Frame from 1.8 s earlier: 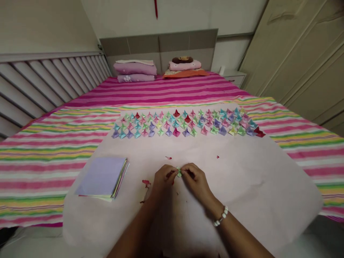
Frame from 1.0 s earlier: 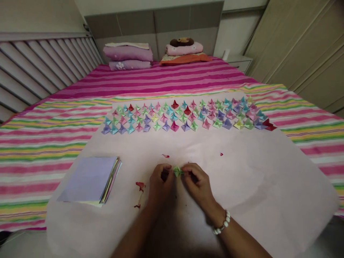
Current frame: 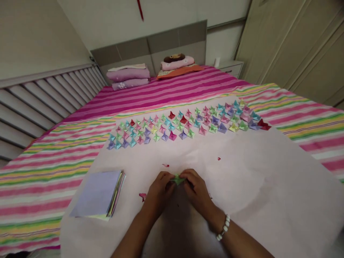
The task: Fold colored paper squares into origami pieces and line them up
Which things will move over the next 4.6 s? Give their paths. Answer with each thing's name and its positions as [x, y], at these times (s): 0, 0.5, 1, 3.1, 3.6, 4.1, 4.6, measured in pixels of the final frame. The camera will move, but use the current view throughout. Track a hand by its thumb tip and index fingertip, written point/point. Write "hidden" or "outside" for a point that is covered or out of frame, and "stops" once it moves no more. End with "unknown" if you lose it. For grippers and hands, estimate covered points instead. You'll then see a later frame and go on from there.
small green origami piece: [177, 180] [176, 180] [171, 177] [103, 148] stops
left hand: [172, 183]/[177, 179] [168, 184]/[174, 183] [164, 183]/[168, 181] [100, 146]/[96, 145] [103, 189]/[103, 184] [102, 211]/[104, 197] [109, 215]/[104, 197]
right hand: [187, 182]/[179, 179] [185, 182]/[179, 177] [191, 180]/[187, 171] [183, 180]/[183, 173] stops

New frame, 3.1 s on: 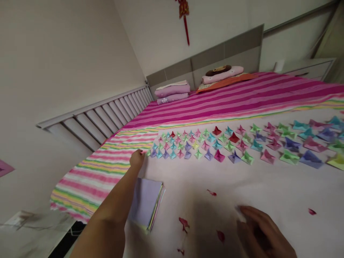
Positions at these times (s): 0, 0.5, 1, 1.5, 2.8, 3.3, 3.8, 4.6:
lavender paper square: [145, 201] [145, 201] [145, 201] [142, 199] [140, 200] [116, 196] outside hidden
left hand: [146, 151]/[143, 149] [148, 196]/[148, 189] [145, 218]/[146, 203] [150, 225]/[147, 203] [140, 213]/[140, 216] [103, 194]/[109, 187] [146, 209]/[160, 203] outside
right hand: [242, 223]/[240, 211] [243, 222]/[241, 211] [244, 223]/[242, 213] [243, 224]/[240, 213] [244, 223]/[240, 213] [242, 222]/[239, 212] [241, 249]/[231, 217] unknown

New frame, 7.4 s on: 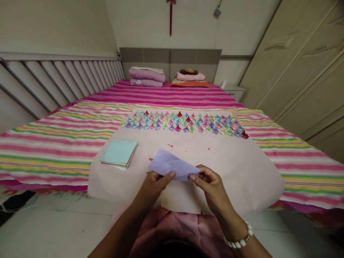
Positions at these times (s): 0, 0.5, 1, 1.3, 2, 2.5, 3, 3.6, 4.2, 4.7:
lavender paper square: [174, 166] [182, 190] [183, 191] [186, 197] [183, 180] [176, 165] [179, 167] [181, 167] [183, 173] [178, 167]
left hand: [175, 171]/[168, 186] [178, 191]/[185, 179] [183, 179]/[186, 178] [180, 182]/[186, 178] [181, 168]/[183, 178] [169, 158]/[175, 164] [173, 165]/[174, 171] [177, 174]/[176, 180] [178, 182]/[174, 177] [176, 177]/[171, 177]
right hand: [191, 176]/[192, 175] [200, 168]/[194, 160] [191, 173]/[191, 169] [198, 174]/[197, 174] [187, 166]/[190, 151] [181, 181]/[177, 180] [184, 179]/[184, 172] [191, 174]/[191, 162] [179, 179]/[179, 172] [180, 177]/[179, 171]

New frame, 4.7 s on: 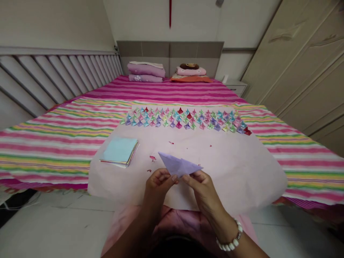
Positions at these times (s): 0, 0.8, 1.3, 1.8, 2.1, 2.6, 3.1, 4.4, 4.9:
lavender paper square: [180, 166] [182, 168] [176, 174] [177, 175] [180, 175] [177, 167] [181, 169] [181, 183] [182, 185]
left hand: [178, 176]/[172, 175] [182, 181]/[176, 169] [178, 171]/[179, 176] [179, 171]/[179, 177] [181, 173]/[178, 179] [185, 178]/[181, 183] [176, 172]/[173, 158] [173, 175]/[178, 169] [173, 176]/[177, 170]
right hand: [182, 176]/[181, 170] [183, 175]/[183, 180] [179, 178]/[181, 185] [189, 166]/[188, 171] [201, 161]/[196, 157] [179, 180]/[181, 187] [180, 180]/[181, 189] [182, 179]/[178, 175] [182, 176]/[177, 173]

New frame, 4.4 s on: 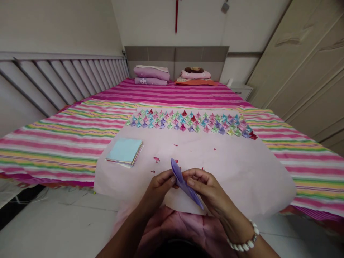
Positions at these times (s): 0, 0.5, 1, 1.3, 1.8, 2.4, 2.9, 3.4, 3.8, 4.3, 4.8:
lavender paper square: [185, 184] [186, 186] [186, 187] [186, 184] [186, 183] [183, 174] [184, 177] [184, 181] [184, 180] [187, 184] [191, 186]
left hand: [177, 177]/[182, 171] [177, 177]/[181, 171] [180, 177]/[183, 178] [180, 175]/[181, 177] [179, 174]/[181, 175] [186, 177]/[183, 165] [177, 175]/[182, 169] [175, 179]/[184, 170] [172, 180]/[182, 175] [179, 178]/[175, 160] [182, 181]/[183, 184]
right hand: [187, 180]/[182, 176] [186, 177]/[181, 175] [187, 177]/[184, 174] [189, 183]/[185, 175] [186, 183]/[183, 174] [186, 176]/[181, 168] [189, 177]/[184, 167] [191, 176]/[183, 168] [193, 179]/[187, 174] [187, 179]/[190, 159] [189, 177]/[191, 180]

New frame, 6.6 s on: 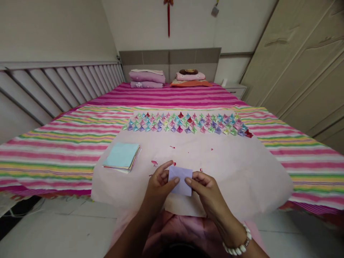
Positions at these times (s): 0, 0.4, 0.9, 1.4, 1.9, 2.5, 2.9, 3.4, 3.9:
left hand: [180, 177]/[173, 162] [176, 174]/[168, 158] [175, 179]/[169, 162] [174, 181]/[170, 173] [176, 181]/[170, 174] [177, 185]/[175, 179] [176, 183]/[179, 178] [177, 192]/[185, 184] [176, 187]/[180, 179]
right hand: [185, 178]/[186, 182] [184, 181]/[182, 180] [185, 181]/[186, 183] [185, 181]/[188, 185] [184, 183]/[185, 184] [185, 182]/[187, 187] [180, 186]/[183, 191] [183, 184]/[185, 185] [188, 185]/[182, 182]

